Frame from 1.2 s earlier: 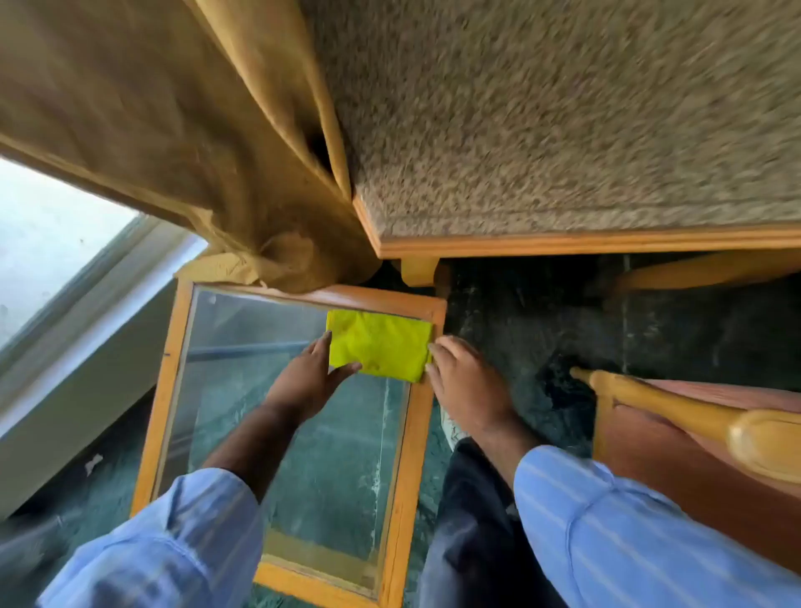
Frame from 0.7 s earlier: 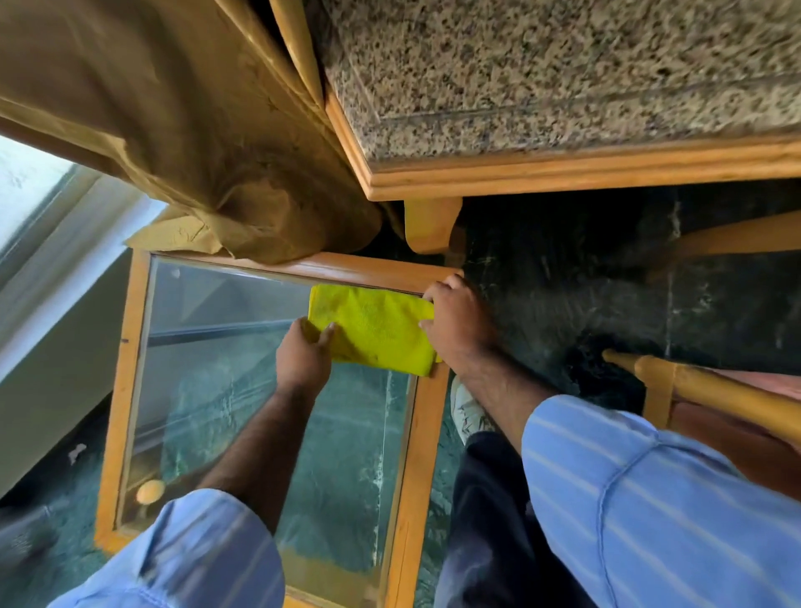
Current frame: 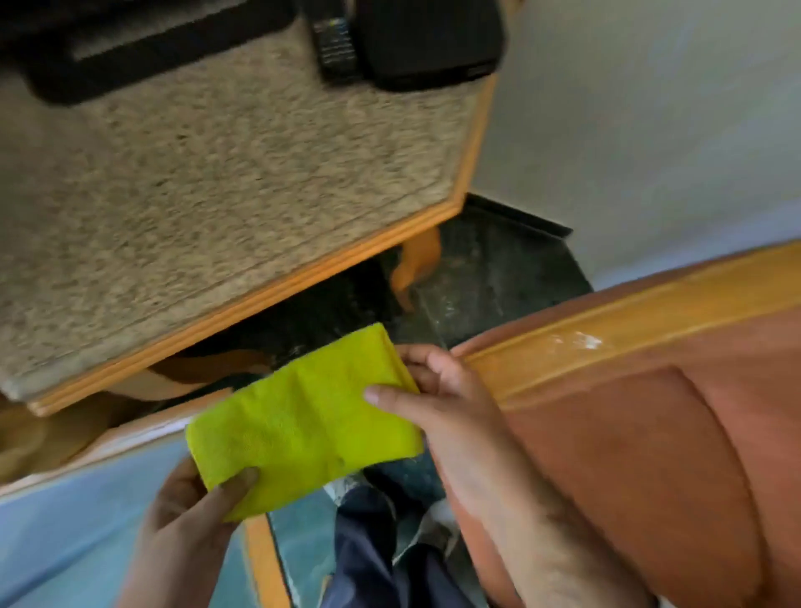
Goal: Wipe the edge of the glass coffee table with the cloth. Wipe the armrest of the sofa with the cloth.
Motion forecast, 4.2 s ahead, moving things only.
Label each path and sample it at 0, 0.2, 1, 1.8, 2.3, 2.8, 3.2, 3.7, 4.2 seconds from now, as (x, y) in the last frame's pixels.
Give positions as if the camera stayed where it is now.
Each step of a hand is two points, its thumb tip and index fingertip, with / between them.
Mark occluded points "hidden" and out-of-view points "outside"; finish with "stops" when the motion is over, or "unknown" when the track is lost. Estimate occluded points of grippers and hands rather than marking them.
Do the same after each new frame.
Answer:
folded yellow-green cloth: (304, 420) (459, 342) (602, 327) (535, 348) (536, 353) (571, 336) (548, 362) (534, 364) outside
left hand: (249, 474)/(252, 425) (367, 365)/(378, 323) (539, 355)/(522, 297) (552, 398)/(582, 345) (593, 368)/(611, 311) (604, 365)/(623, 311) (594, 394)/(606, 328) (597, 323)/(575, 317) outside
right hand: (366, 398)/(376, 364) (561, 316)/(572, 284) (676, 301)/(709, 269) (788, 224)/(789, 202) (788, 226)/(799, 197) (800, 227)/(796, 200) (794, 228)/outside (501, 388)/(492, 404) (719, 536)/(715, 508)

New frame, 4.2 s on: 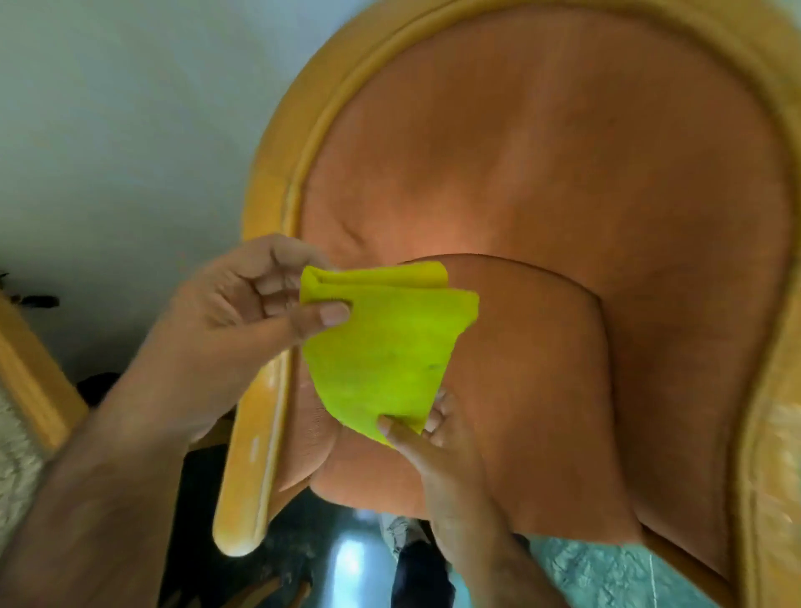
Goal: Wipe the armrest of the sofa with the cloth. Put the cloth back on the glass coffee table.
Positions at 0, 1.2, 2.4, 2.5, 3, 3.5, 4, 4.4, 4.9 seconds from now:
folded yellow-green cloth: (388, 349) outside (789, 433) outside (777, 529) (787, 537) (621, 478) (219, 599) outside
left hand: (344, 319)/(336, 285) outside outside outside outside (758, 460)/(717, 441) (542, 429)/(529, 417) outside outside
right hand: (374, 432)/(395, 390) (779, 463)/outside (728, 399)/outside (748, 350)/outside (718, 504)/(791, 490) (796, 570)/outside (669, 531)/(635, 483) (269, 581)/(273, 528) outside

